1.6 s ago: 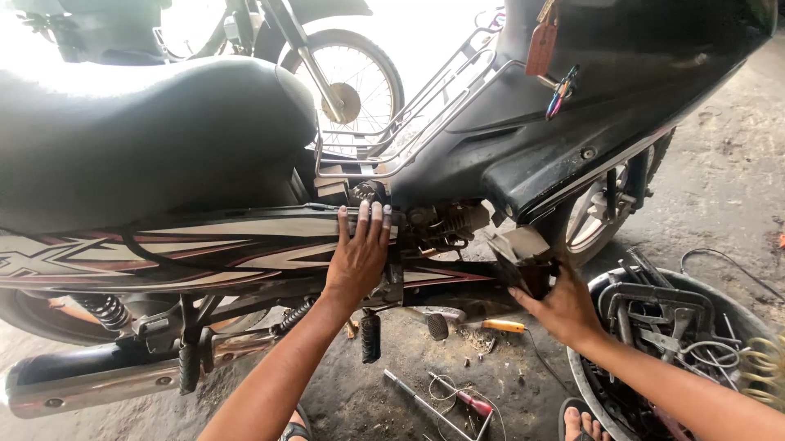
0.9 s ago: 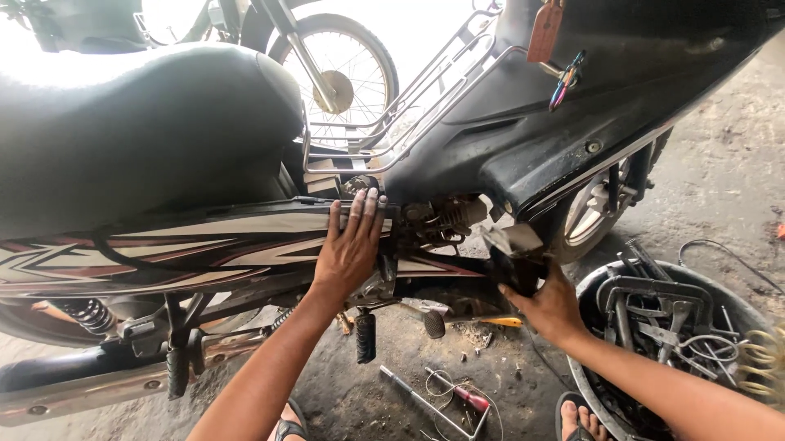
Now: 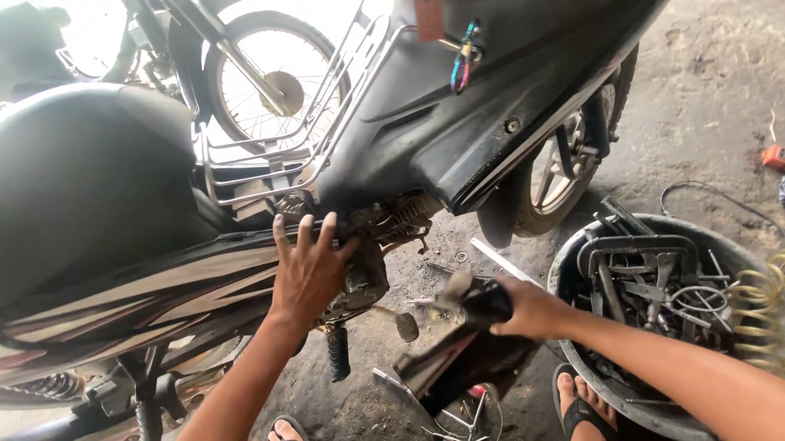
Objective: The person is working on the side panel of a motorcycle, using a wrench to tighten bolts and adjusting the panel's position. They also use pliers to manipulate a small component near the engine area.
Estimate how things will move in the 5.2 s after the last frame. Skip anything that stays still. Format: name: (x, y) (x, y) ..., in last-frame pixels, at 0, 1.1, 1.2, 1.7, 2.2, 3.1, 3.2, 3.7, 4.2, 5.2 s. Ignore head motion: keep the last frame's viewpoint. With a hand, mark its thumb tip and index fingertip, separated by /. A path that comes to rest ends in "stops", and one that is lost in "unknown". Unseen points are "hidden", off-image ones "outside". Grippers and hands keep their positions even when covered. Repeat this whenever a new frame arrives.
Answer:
small black striped fairing panel: (466, 349) (451, 353) (446, 355) (433, 282) (415, 277) (415, 275) (417, 276) (413, 270) (409, 270) (404, 267)
left hand: (341, 265)/(347, 243) (356, 257)/(366, 236) (363, 254)/(371, 238) (340, 325)/(349, 309) (357, 312)/(353, 310) (363, 310)/(357, 312) (366, 312)/(357, 316) (366, 299)/(357, 308) (359, 296)/(349, 296) (356, 291)/(342, 290)
right hand: (487, 337)/(486, 291) (470, 340)/(469, 302) (469, 343)/(467, 306) (479, 290)/(507, 253) (442, 270)/(462, 235) (444, 261)/(458, 231) (445, 257)/(458, 227) (445, 250)/(461, 221) (445, 253)/(462, 224) (434, 249)/(452, 228)

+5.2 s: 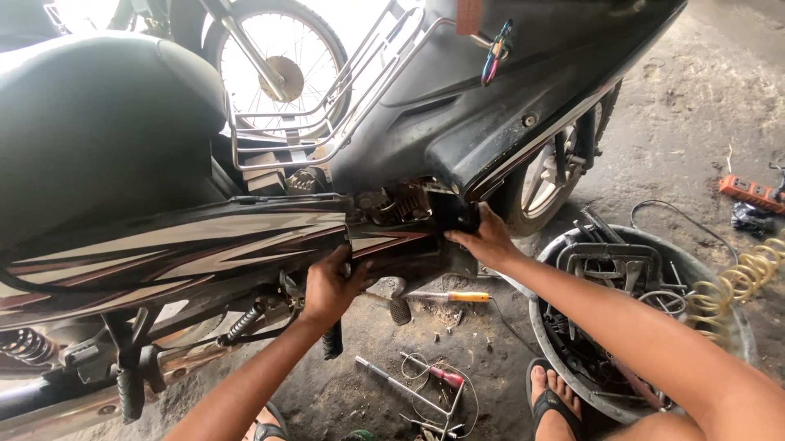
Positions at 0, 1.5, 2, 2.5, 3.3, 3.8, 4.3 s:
small black striped fairing panel: (417, 247) (429, 257) (432, 254) (441, 255) (433, 256) (441, 267) (425, 255)
left hand: (372, 265)/(357, 263) (371, 289)/(375, 274) (379, 269)/(378, 280) (389, 272)/(392, 269) (388, 266)/(379, 267) (398, 278)/(388, 278) (374, 267)/(370, 266)
right hand: (446, 234)/(463, 216) (511, 192)/(495, 201) (509, 193)/(491, 200) (487, 218)/(502, 174) (477, 218)/(490, 205) stops

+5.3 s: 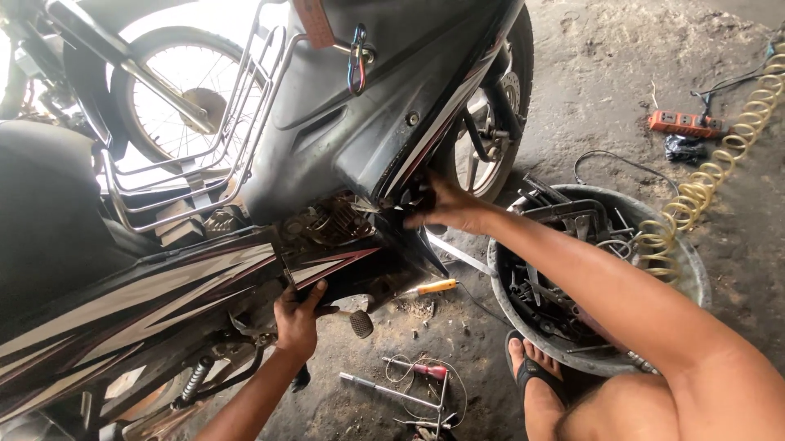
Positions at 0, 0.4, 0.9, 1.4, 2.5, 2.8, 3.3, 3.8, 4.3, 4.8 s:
small black striped fairing panel: (370, 262) (367, 261) (363, 262) (369, 262) (350, 265) (342, 259) stops
left hand: (320, 283)/(316, 285) (320, 280)/(315, 280) (317, 281)/(309, 279) (330, 283)/(304, 287) (419, 234)/(371, 216) (414, 232)/(366, 208) (415, 234)/(367, 204) (411, 236)/(366, 212) (413, 235)/(364, 210) (408, 244)/(366, 213)
right hand: (414, 228)/(418, 186) (400, 241)/(410, 186) (402, 245)/(411, 189) (404, 208)/(410, 191) (415, 189)/(419, 191) stops

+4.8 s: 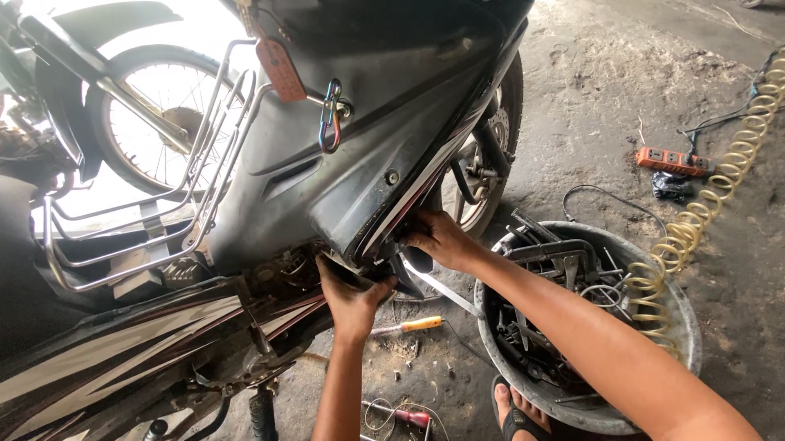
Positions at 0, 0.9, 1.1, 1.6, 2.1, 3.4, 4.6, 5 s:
small black striped fairing panel: (319, 309) (313, 309) (307, 313) (318, 304) (332, 287) (356, 298) (359, 314) (361, 312)
left hand: (391, 292)/(346, 259) (397, 285)/(342, 249) (389, 288)/(343, 251) (366, 279)/(302, 256) (282, 316)/(260, 321) (323, 236)/(291, 239) (363, 280)/(361, 197) (358, 275)/(360, 200)
right hand: (396, 241)/(406, 240) (396, 266)/(408, 181) (380, 275)/(394, 267) (383, 273)/(390, 263) (369, 275)/(384, 249) (369, 269)/(397, 233) (363, 287)/(396, 234) (367, 289)/(397, 235)

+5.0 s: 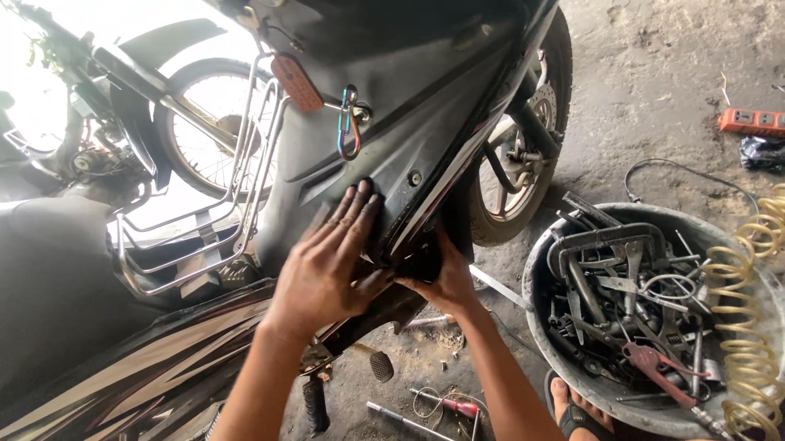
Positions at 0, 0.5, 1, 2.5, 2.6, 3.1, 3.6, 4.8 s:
small black striped fairing panel: (386, 306) (381, 300) (387, 299) (358, 305) (358, 307) (361, 303) (338, 302) (366, 284)
left hand: (380, 271)/(379, 198) (399, 276)/(378, 192) (378, 274)/(342, 244) (424, 272)/(374, 245) (428, 268)/(374, 239) (432, 269)/(358, 259) (418, 264)/(352, 232) (306, 322)/(273, 333)
right hand: (392, 284)/(420, 230) (386, 281)/(426, 221) (394, 287)/(426, 224) (438, 210)/(430, 216) (436, 213)/(430, 220) (433, 214)/(427, 217) (418, 263)/(422, 222) (405, 267)/(425, 223)

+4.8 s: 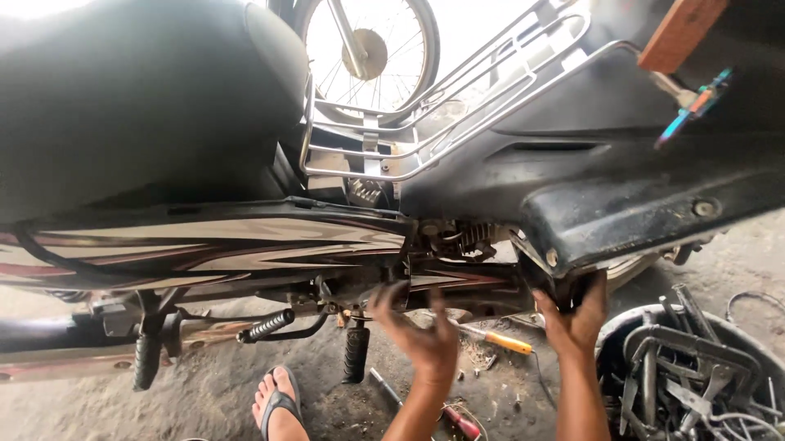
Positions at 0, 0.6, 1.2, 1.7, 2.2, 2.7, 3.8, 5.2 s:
small black striped fairing panel: (481, 282) (487, 283) (485, 275) (486, 267) (486, 272) (485, 268) (493, 265) (485, 267)
left hand: (434, 290)/(404, 282) (421, 289)/(419, 287) (421, 272)/(418, 270) (427, 261)/(421, 256) (416, 283)/(409, 284) (416, 275)/(411, 277) (399, 297)/(399, 289) (409, 255)/(397, 223)
right hand: (536, 291)/(581, 262) (535, 285)/(569, 266) (536, 285)/(588, 266) (541, 288)/(592, 271) (541, 281)/(591, 266) (539, 283)/(592, 268) (442, 273)/(435, 278) (439, 272)/(437, 285)

